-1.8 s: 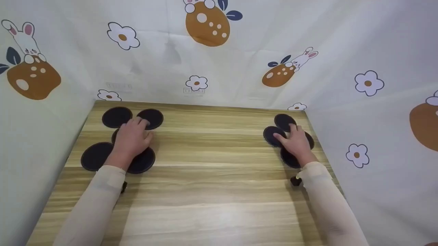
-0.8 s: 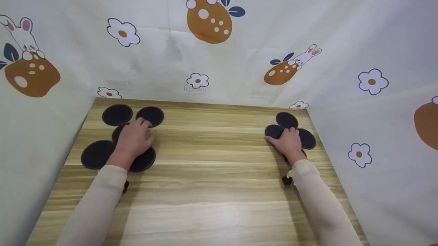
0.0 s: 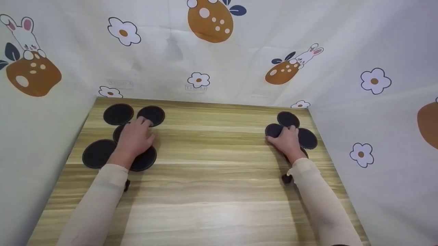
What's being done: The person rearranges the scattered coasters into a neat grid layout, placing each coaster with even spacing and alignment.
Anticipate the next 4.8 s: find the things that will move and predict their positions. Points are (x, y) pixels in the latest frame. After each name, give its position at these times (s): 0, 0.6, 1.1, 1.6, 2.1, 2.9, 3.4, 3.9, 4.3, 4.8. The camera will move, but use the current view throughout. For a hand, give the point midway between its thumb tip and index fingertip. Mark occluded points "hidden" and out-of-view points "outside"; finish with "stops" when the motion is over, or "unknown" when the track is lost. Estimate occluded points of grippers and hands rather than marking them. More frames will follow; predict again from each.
round black coaster: (276, 133) (269, 129) (259, 122) (251, 116) (248, 114) (242, 119) stops
right hand: (273, 137) (266, 130) (255, 124) (249, 118) (245, 116) (240, 120) (238, 122) (238, 122) (238, 122) (247, 126)

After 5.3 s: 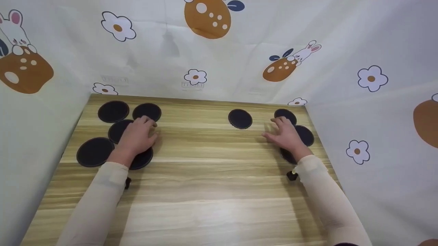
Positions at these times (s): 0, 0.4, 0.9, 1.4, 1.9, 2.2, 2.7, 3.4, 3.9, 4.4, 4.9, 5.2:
round black coaster: (292, 152) (292, 152) (292, 152) (291, 151) (290, 151) (290, 151) (288, 150) (287, 150) (287, 149) (287, 148) (273, 134) (263, 127)
right hand: (264, 129) (280, 133) (291, 146) (290, 154) (288, 153) (288, 153) (286, 153) (285, 153) (284, 150) (284, 149) (270, 135) (260, 128)

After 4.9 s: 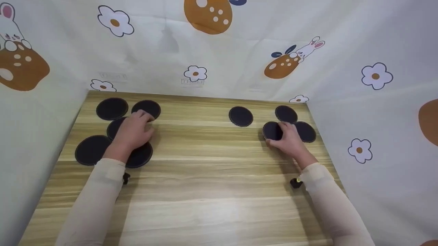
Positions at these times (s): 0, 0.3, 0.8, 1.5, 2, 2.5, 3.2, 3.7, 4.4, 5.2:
round black coaster: (274, 132) (264, 125) (250, 118) (231, 108) (223, 105) (219, 104) (217, 107) (216, 110) (215, 113) (214, 115)
right hand: (271, 133) (260, 126) (246, 119) (227, 110) (219, 107) (216, 106) (213, 109) (212, 112) (211, 115) (210, 116)

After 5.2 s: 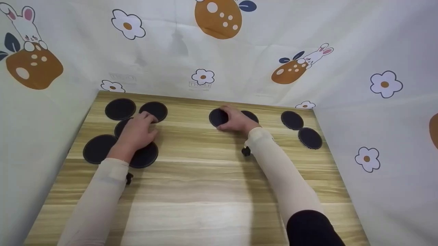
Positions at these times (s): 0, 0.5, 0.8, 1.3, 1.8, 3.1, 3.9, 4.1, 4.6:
left hand: (153, 127) (152, 128) (153, 128) (152, 128) (155, 127) (153, 129) (141, 128) (137, 128) (133, 130)
right hand: (216, 119) (216, 120) (216, 120) (229, 120) (244, 130) (242, 138) (242, 138) unknown

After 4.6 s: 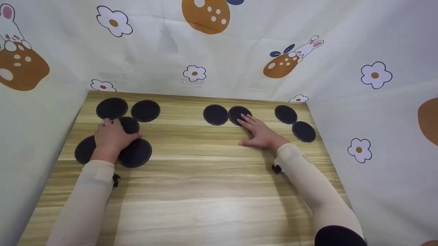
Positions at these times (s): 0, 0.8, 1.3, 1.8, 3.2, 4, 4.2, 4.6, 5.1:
round black coaster: (125, 128) (126, 128) (131, 121) (148, 117) (184, 111) (190, 112) stops
left hand: (125, 129) (126, 132) (131, 125) (148, 119) (184, 114) (189, 114) stops

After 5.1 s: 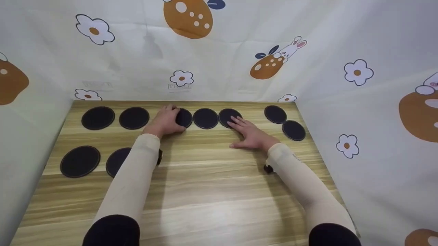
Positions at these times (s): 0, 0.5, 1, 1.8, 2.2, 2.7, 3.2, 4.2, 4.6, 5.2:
round black coaster: (134, 118) (134, 118) (134, 118) (134, 118) (134, 118) (134, 118) (134, 118) (134, 117) (136, 118) (144, 117)
left hand: (180, 121) (180, 122) (181, 121) (181, 122) (180, 121) (164, 118) (144, 115) (132, 119) (133, 121) (141, 119)

